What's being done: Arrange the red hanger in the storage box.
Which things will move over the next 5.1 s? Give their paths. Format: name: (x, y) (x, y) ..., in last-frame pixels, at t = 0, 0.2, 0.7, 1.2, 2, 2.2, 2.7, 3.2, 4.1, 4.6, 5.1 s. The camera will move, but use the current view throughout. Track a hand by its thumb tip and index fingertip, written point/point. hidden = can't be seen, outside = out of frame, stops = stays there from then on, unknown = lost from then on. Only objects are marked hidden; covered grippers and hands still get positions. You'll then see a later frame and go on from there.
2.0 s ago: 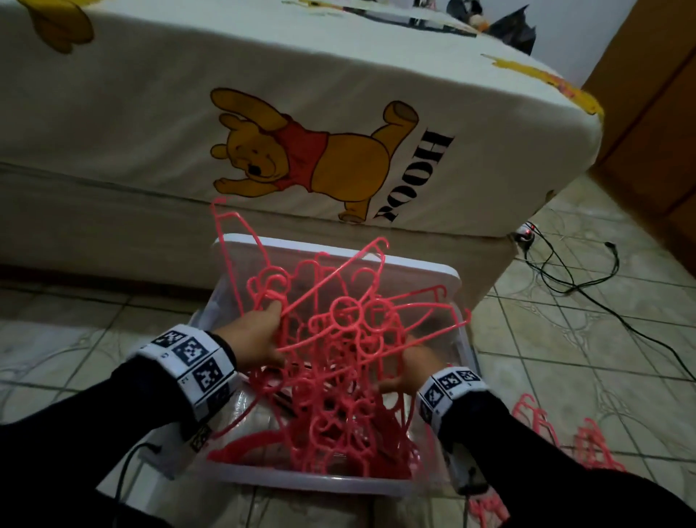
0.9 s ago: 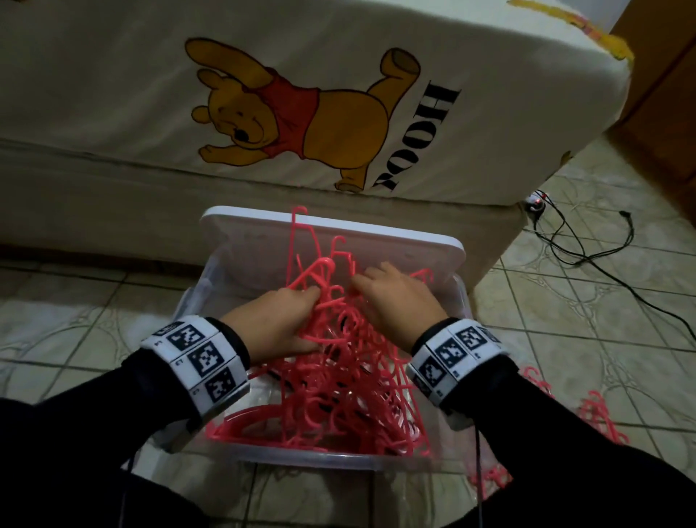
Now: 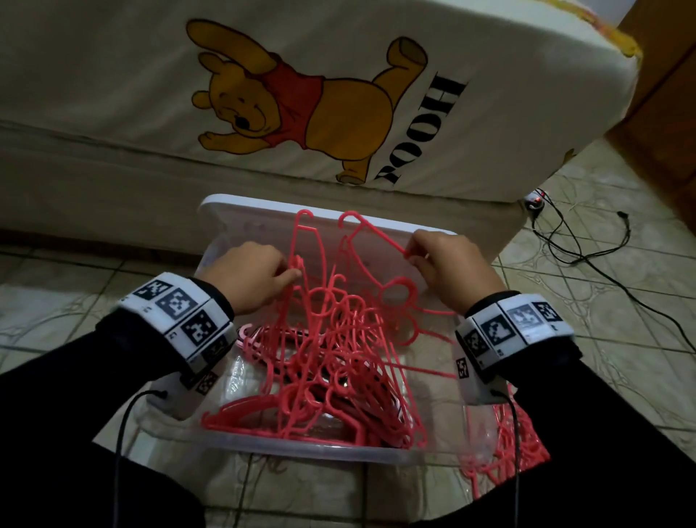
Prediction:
red plastic hanger: (394, 278) (389, 256) (399, 213) (355, 213) (293, 211) (298, 213) (301, 215) (302, 217) (286, 182) (306, 207) (336, 260)
red plastic hanger: hidden hidden (370, 334) (370, 334) (378, 316) (372, 323) (394, 302) (403, 291) (370, 287) (360, 299) (358, 280)
left hand: (306, 266)/(281, 291) (300, 268)/(278, 268) (323, 249)/(313, 234) (319, 222)/(333, 230) (265, 200)/(280, 206) (273, 203)/(286, 209) (278, 201)/(291, 209) (278, 202)/(291, 211) (258, 178)/(270, 182) (281, 197)/(290, 205) (324, 243)/(311, 258)
right hand: (412, 257)/(406, 253) (408, 247)/(405, 243) (418, 221)/(417, 219) (367, 256)/(371, 255) (377, 280)/(376, 278) (376, 294)/(368, 290) (381, 280)/(369, 276) (398, 261)/(384, 253) (393, 248)/(400, 219) (376, 260)/(369, 247) (370, 241)/(362, 229)

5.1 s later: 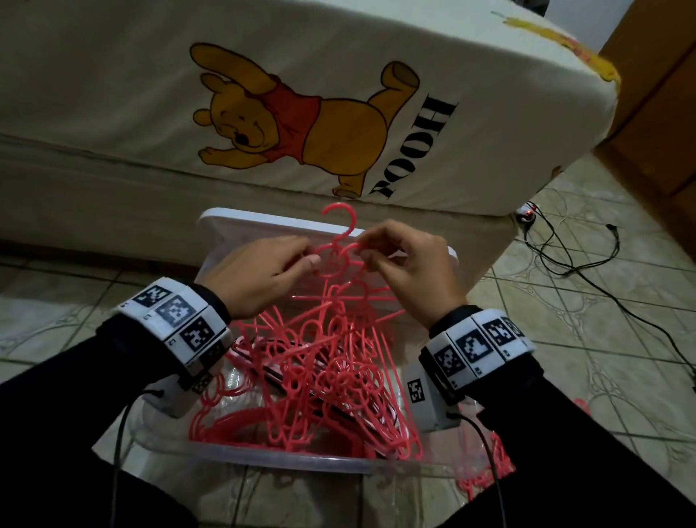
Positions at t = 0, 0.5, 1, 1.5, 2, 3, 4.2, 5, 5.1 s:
red plastic hanger: (332, 272) (333, 283) (311, 276) (291, 250) (280, 236) (305, 220) (339, 287) (338, 273) (338, 276)
red plastic hanger: (353, 292) (338, 291) (315, 281) (294, 253) (280, 239) (310, 223) hidden hidden hidden
red plastic hanger: hidden hidden hidden (308, 360) (304, 346) (316, 328) (350, 303) (361, 309) (360, 302)
left hand: (320, 256)/(308, 271) (320, 275)/(306, 277) (300, 257)/(285, 262) (276, 233)/(261, 247) (266, 220)/(250, 226) (288, 211)/(285, 213) (327, 293)/(325, 291) (320, 291)/(334, 278) (324, 288)/(333, 277)
right hand: (365, 255)/(357, 243) (354, 267)/(361, 232) (343, 282)/(348, 272) (326, 323)/(320, 309) (315, 306)/(311, 301) (381, 262)/(373, 246) (365, 248)/(364, 249) (376, 248)/(377, 257) (376, 242)/(377, 249)

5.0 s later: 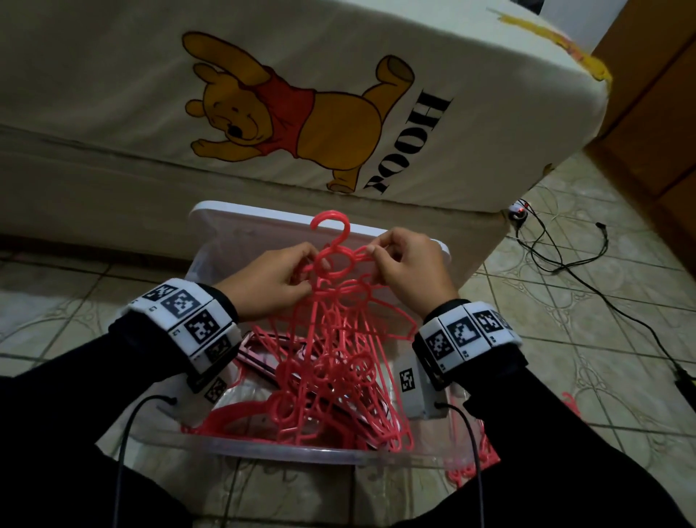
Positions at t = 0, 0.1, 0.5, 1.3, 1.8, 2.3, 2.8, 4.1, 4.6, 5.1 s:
red plastic hanger: (332, 267) (331, 270) (337, 271) (320, 224) (319, 244) (332, 253) (326, 259) (308, 267) (301, 251) (297, 244)
red plastic hanger: (353, 303) (353, 296) (344, 279) (323, 230) (323, 247) (336, 256) (332, 268) (314, 276) hidden hidden
red plastic hanger: hidden hidden hidden (312, 348) (311, 324) (304, 318) (308, 316) (319, 294) (321, 276) (301, 250)
left hand: (313, 285)/(328, 272) (318, 282)/(326, 271) (330, 280)/(329, 272) (312, 221)/(310, 224) (307, 245)/(313, 242) (317, 256)/(330, 255) (314, 249)/(303, 266) (301, 283)/(302, 276) (307, 258)/(303, 255) (290, 242)/(277, 239)
right hand: (370, 243)/(370, 251) (369, 236)/(370, 244) (350, 233)/(352, 236) (297, 315)/(298, 304) (275, 321)/(283, 323) (282, 324)/(274, 311) (278, 320)/(275, 315) (284, 326)/(279, 317) (297, 320)/(297, 316) (351, 302)/(367, 307)

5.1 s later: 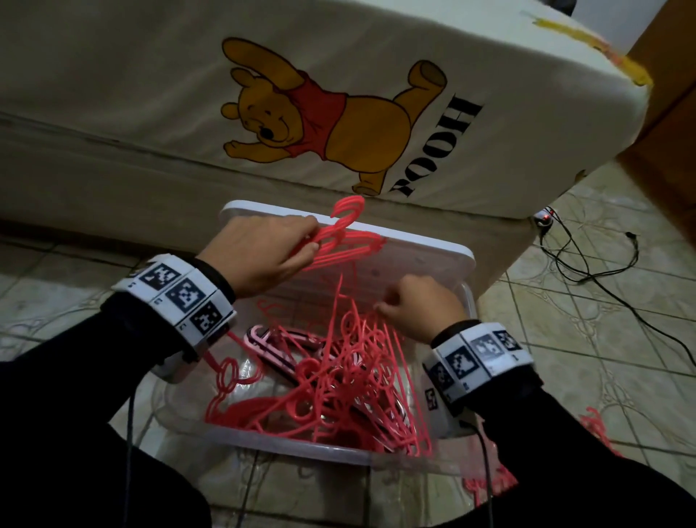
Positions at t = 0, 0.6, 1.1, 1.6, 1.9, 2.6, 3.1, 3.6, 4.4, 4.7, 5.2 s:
red plastic hanger: (326, 245) (325, 268) (312, 244) (335, 255) (350, 257) (340, 257) (349, 268) (342, 273) (329, 264) (329, 252) (330, 228)
red plastic hanger: (329, 250) (329, 273) hidden hidden hidden hidden hidden hidden hidden hidden hidden
red plastic hanger: hidden hidden (347, 349) (365, 298) (361, 279) (349, 284) (364, 276) (353, 278) hidden hidden hidden
bunch of red plastic hangers: hidden hidden hidden hidden hidden hidden hidden hidden (356, 358) (359, 358) (387, 341)
left hand: (320, 242)/(307, 239) (323, 249)/(303, 251) (302, 225)/(287, 227) (342, 262)/(324, 263) (344, 261)/(339, 265) (336, 261)/(323, 266) (344, 277)/(339, 272) (345, 267)/(327, 267) (324, 248)/(314, 242) (322, 237)/(309, 239) (318, 214)/(315, 219)
right hand: (375, 304)/(391, 310) (373, 278)/(368, 263) (361, 341)/(362, 336) (406, 243)/(394, 238) (415, 233)/(412, 227) (360, 294)/(359, 288) (384, 274)/(381, 269) (376, 275)/(379, 271) (348, 375)/(339, 367) (365, 344)/(363, 343) (389, 292)/(378, 290)

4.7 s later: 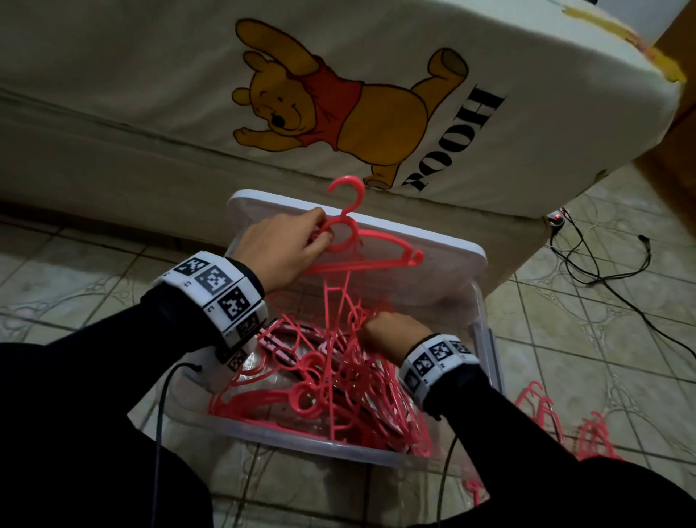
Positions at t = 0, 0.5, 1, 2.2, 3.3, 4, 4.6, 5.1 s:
red plastic hanger: (339, 246) (341, 221) (343, 232) (332, 251) (357, 257) (343, 255) (341, 239) (335, 228)
bunch of red plastic hangers: (364, 354) (395, 338) (331, 357) (346, 296) (369, 290) (346, 283) (344, 276) (337, 271)
left hand: (332, 230)/(319, 231) (329, 207)/(326, 211) (334, 221)/(327, 224) (330, 265)/(321, 239) (355, 268)/(331, 267) (337, 251)/(324, 247) (337, 254)/(322, 245) (335, 251)/(319, 235)
right hand: (371, 340)/(369, 339) (398, 289)/(388, 286) (372, 324)/(368, 322) (390, 267)/(382, 263) (388, 246)/(386, 235) (386, 294)/(408, 282) (410, 283)/(408, 279) (410, 277)/(408, 276)

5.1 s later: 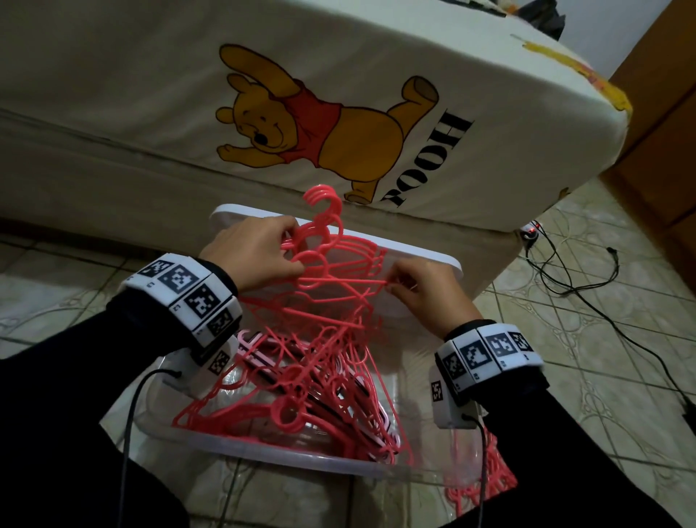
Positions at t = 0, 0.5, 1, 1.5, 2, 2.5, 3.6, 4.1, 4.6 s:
red plastic hanger: (315, 242) (315, 236) (319, 247) (324, 248) (330, 251) (331, 251) (324, 237) (324, 239) (331, 251)
bunch of red plastic hangers: (318, 283) (317, 280) (317, 286) (323, 282) (332, 281) (333, 281) (333, 270) (332, 275) (336, 290)
left hand: (315, 264)/(300, 248) (313, 255)/(301, 243) (311, 266)/(301, 250) (328, 280)/(313, 253) (336, 280)/(324, 254) (340, 280)/(325, 253) (335, 277)/(320, 243) (331, 249)/(314, 243) (336, 268)/(327, 256)
right hand: (388, 289)/(386, 287) (388, 289)/(383, 288) (377, 295)/(381, 292) (386, 275)/(394, 269) (375, 276)/(384, 295) (375, 280)/(376, 299) (380, 275)/(391, 256) (386, 281)/(385, 277) (369, 294)/(365, 287)

